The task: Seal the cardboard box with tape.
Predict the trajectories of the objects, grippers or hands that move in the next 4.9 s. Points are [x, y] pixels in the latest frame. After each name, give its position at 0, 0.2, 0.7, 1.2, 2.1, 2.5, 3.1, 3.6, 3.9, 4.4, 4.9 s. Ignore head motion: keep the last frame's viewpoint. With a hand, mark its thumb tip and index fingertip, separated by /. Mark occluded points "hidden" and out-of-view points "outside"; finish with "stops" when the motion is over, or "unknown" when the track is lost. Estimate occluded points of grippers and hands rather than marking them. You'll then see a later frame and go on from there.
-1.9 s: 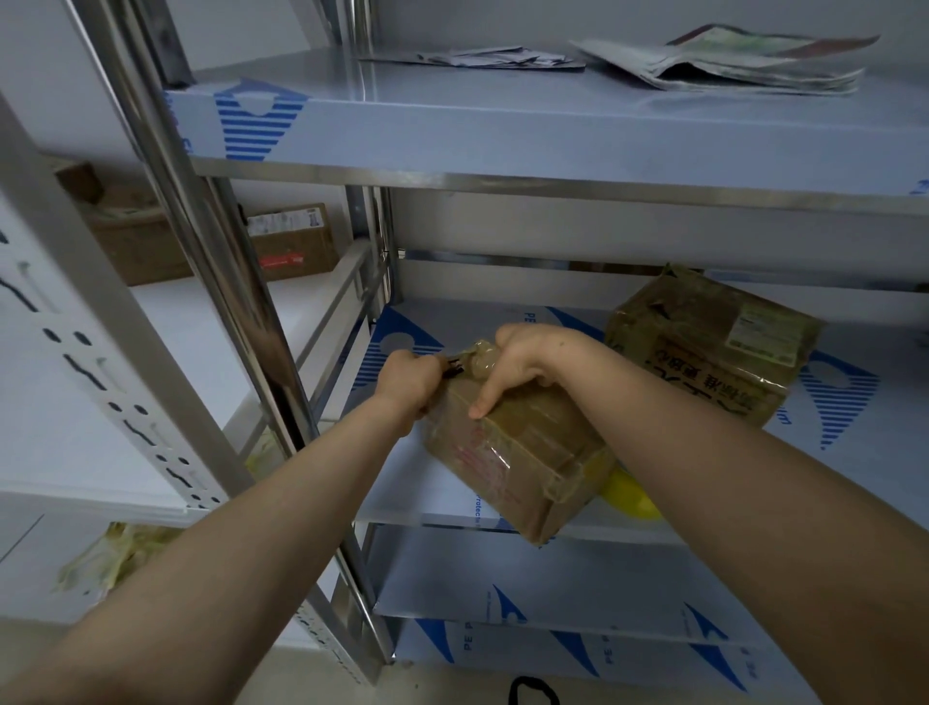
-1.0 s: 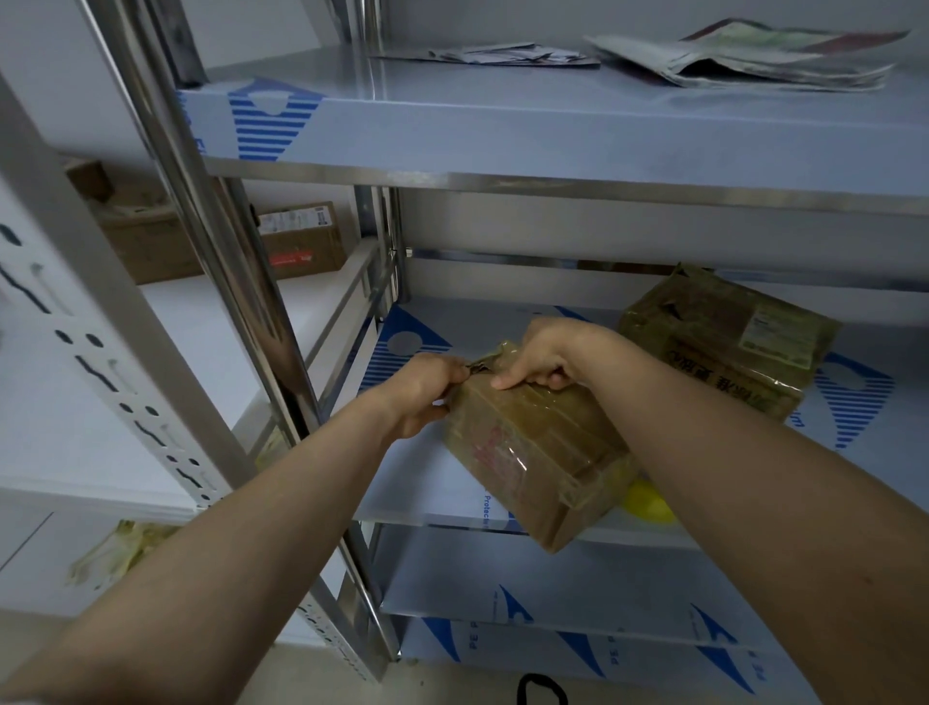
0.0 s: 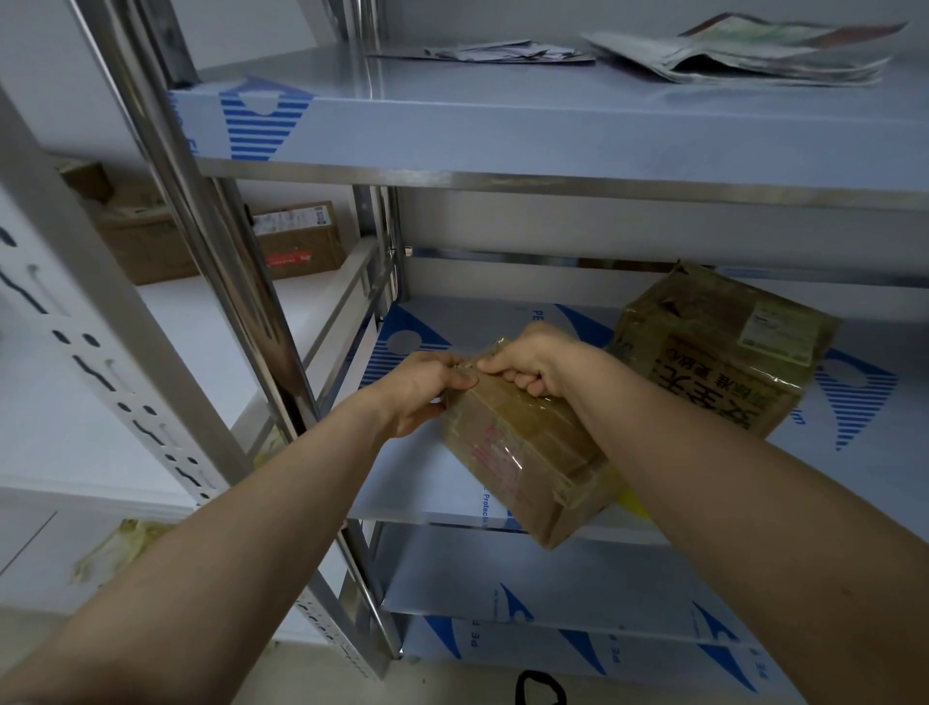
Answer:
small brown cardboard box: [530, 452] [530, 452] [524, 454] [524, 450] [533, 427] [532, 420] [552, 429] stops
yellow tape roll: [634, 503] [634, 503] [634, 503] [634, 503] [634, 503] [653, 470] [841, 527] hidden hidden hidden [842, 558]
left hand: [475, 381]/[487, 367] [475, 381]/[488, 370] [480, 381]/[484, 367] [488, 352]/[482, 357] [476, 330]/[481, 339] [516, 352]/[484, 358] [590, 344]/[576, 302] [814, 413]/[802, 425] [738, 419]/[709, 427] [672, 377]/[677, 389] [545, 269]/[540, 295]
right hand: [476, 370]/[499, 368] [478, 370]/[498, 366] [482, 362]/[498, 367] [494, 340]/[497, 358] [621, 341]/[604, 360] [637, 501]/[636, 460] [724, 521]/[721, 494] [824, 525]/[814, 518] [804, 513]/[782, 535] [749, 454]/[713, 467] [639, 376]/[635, 371]

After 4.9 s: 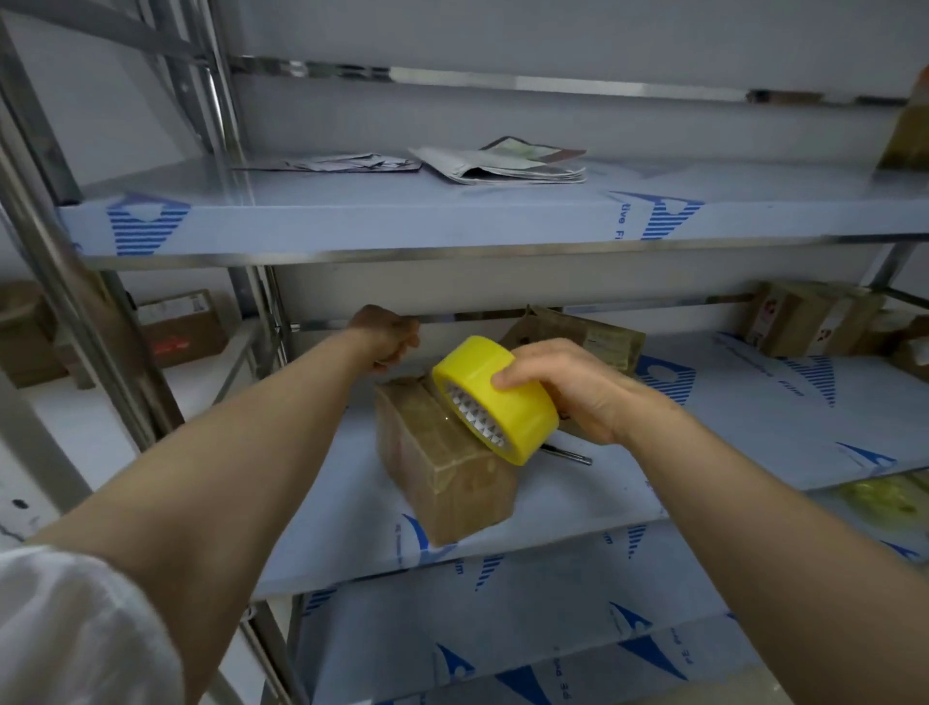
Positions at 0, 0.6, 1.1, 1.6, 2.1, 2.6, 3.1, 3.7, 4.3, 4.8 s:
yellow tape roll: [493, 400] [386, 345] [360, 333] [372, 331] [395, 345] [412, 354] [500, 424] [528, 491] [524, 483] [527, 478]
left hand: [413, 322]/[412, 344] [410, 342]/[394, 355] [409, 367]/[391, 374] [389, 389]/[383, 393] [420, 362]/[413, 379] [426, 374]/[416, 389] [430, 369]/[422, 384] [433, 369]/[424, 384] [417, 360]/[415, 383] [544, 413]/[506, 434]
right hand: [480, 384]/[483, 384] [444, 346]/[448, 356] [446, 328]/[441, 342] [444, 325]/[439, 344] [462, 331]/[456, 351] [449, 353]/[448, 389] [501, 397]/[516, 429] [529, 439]/[544, 481] [523, 447]/[536, 492] [518, 440]/[528, 483]

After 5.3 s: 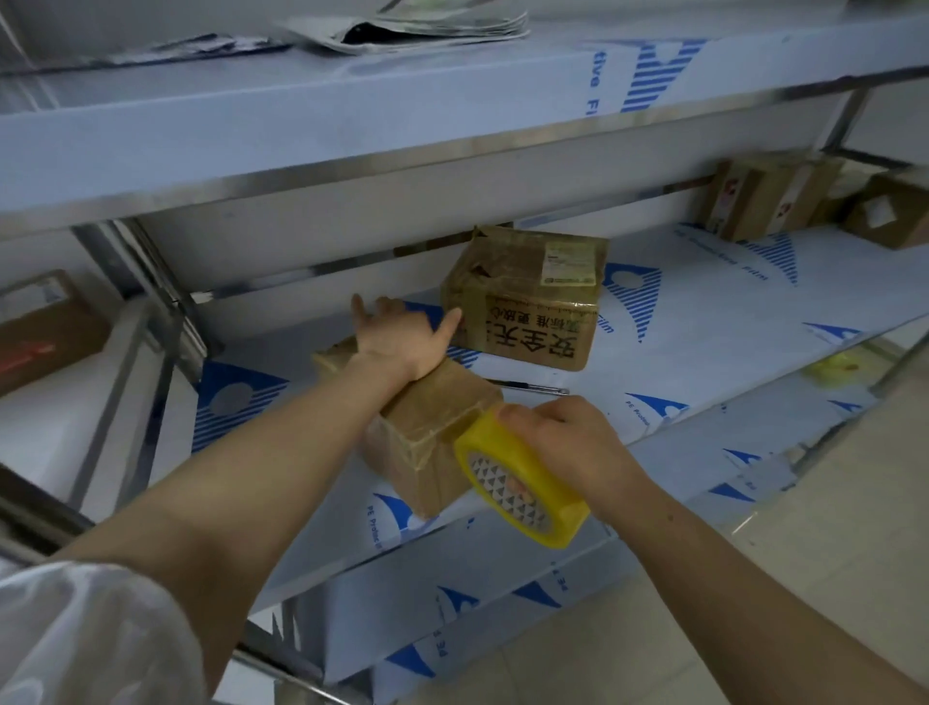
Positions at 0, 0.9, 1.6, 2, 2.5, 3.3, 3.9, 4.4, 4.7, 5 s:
small brown cardboard box: [417, 422] [416, 423] [416, 417] [414, 423] [401, 421] [397, 413] [489, 449] [489, 432] [468, 415] [477, 404]
yellow tape roll: [520, 477] [509, 475] [509, 473] [506, 473] [508, 468] [494, 482] [488, 329] [469, 296] [556, 366] [603, 480]
left hand: [460, 315]/[418, 343] [408, 319]/[375, 305] [412, 311]/[368, 343] [426, 297]/[374, 294] [456, 384]/[485, 341] [437, 420]/[418, 393] [420, 320]/[443, 344] [436, 313]/[436, 324] [422, 301]/[414, 307] [434, 300]/[429, 305]
right hand: [498, 400]/[520, 449] [485, 402]/[508, 441] [481, 390]/[507, 435] [477, 393]/[508, 436] [481, 386]/[500, 428] [481, 503]/[480, 486] [494, 261]/[468, 302] [456, 250]/[452, 293] [524, 266]/[531, 317] [572, 377]/[568, 441]

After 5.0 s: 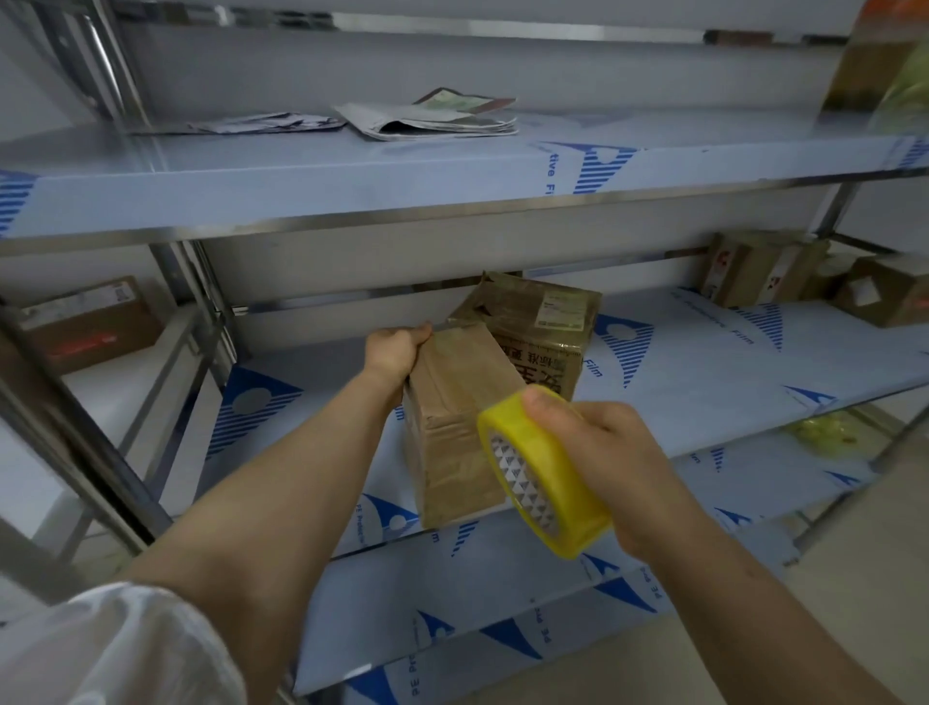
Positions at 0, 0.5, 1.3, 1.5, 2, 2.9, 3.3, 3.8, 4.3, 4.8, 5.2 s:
small brown cardboard box: [462, 420] [461, 420] [459, 424] [458, 427] [454, 418] [402, 424] [405, 434] [404, 420] [408, 420] [413, 421] [393, 415]
yellow tape roll: [541, 471] [509, 511] [507, 490] [506, 496] [510, 496] [372, 325] [407, 357] [466, 468] [456, 488] stops
left hand: [434, 327]/[430, 331] [420, 313]/[416, 312] [538, 351]/[471, 327] [548, 371]/[477, 314] [437, 329]/[426, 351] [334, 351]/[349, 360] [333, 346]/[345, 361] [340, 354]/[346, 370] [391, 310]/[375, 325] [404, 308]/[382, 349] [475, 384]/[430, 344]
right hand: [520, 384]/[520, 441] [498, 453]/[532, 512] [500, 430]/[529, 474] [496, 435]/[527, 479] [496, 431]/[497, 477] [352, 288]/[373, 316] [385, 312]/[395, 328] [455, 409]/[468, 450] [448, 445]/[465, 483] [446, 444]/[474, 490] [450, 439]/[473, 482]

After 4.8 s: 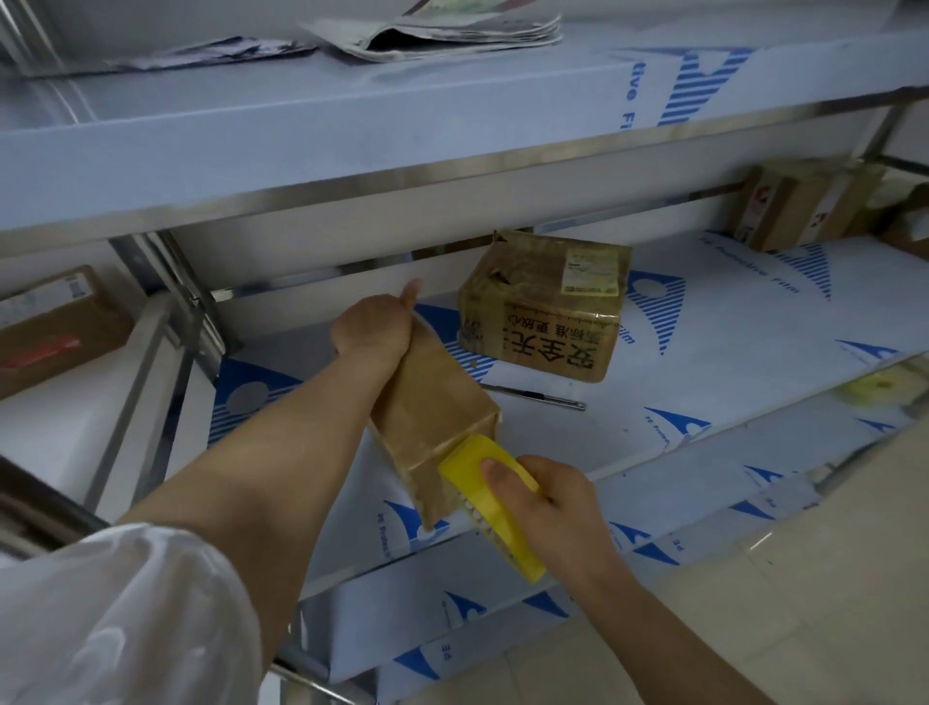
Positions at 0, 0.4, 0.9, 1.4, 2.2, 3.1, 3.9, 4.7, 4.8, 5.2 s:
small brown cardboard box: [431, 414] [409, 414] [426, 417] [409, 417] [394, 416] [396, 393] [391, 406] [385, 396] [395, 435] [412, 424]
yellow tape roll: [493, 504] [499, 511] [493, 506] [492, 495] [343, 287] [433, 471] [431, 462] [437, 464] [439, 433] [380, 329]
left hand: [410, 285]/[388, 333] [504, 374]/[445, 326] [426, 319]/[379, 336] [337, 346]/[362, 363] [326, 315]/[346, 325] [311, 299]/[315, 279] [456, 307]/[386, 295] [343, 325]/[349, 333] [347, 327]/[354, 339] [299, 318]/[333, 329]
right hand: [481, 458]/[519, 510] [485, 450]/[518, 501] [482, 452]/[513, 500] [464, 434]/[479, 464] [339, 268]/[341, 299] [421, 418]/[453, 471] [416, 409]/[460, 461] [420, 384]/[432, 429] [420, 363]/[421, 407] [336, 263]/[359, 286]

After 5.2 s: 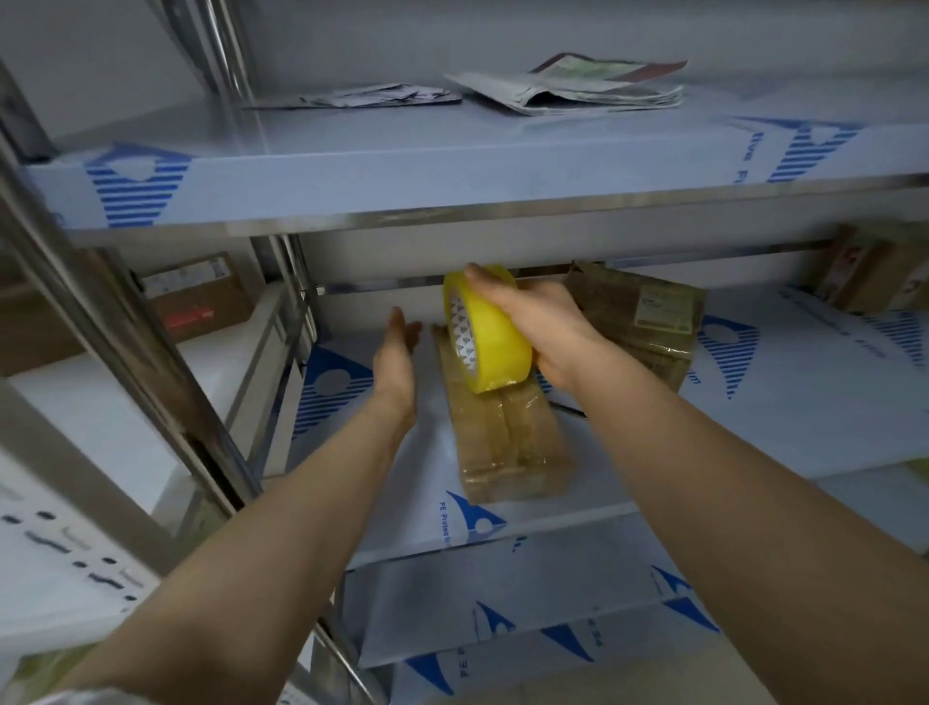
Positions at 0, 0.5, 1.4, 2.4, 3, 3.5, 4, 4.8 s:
small brown cardboard box: [502, 414] [519, 438] [512, 448] [535, 453] [538, 455] [515, 433] [528, 442] [527, 432]
yellow tape roll: [486, 329] [517, 315] [598, 470] [592, 567] [597, 566] [592, 561] [593, 559] [542, 322]
left hand: [403, 315]/[426, 329] [472, 336]/[488, 344] [482, 351]/[492, 365] [543, 331]/[513, 321] [554, 336]/[530, 322] [644, 435]/[572, 371] [491, 349]/[490, 359] [462, 325]/[483, 353]
right hand: [460, 269]/[474, 290] [504, 299]/[505, 310] [588, 398]/[609, 458] [578, 525]/[624, 592] [591, 518]/[629, 585] [588, 497]/[621, 554] [592, 503]/[596, 549] [519, 242]/[525, 281]

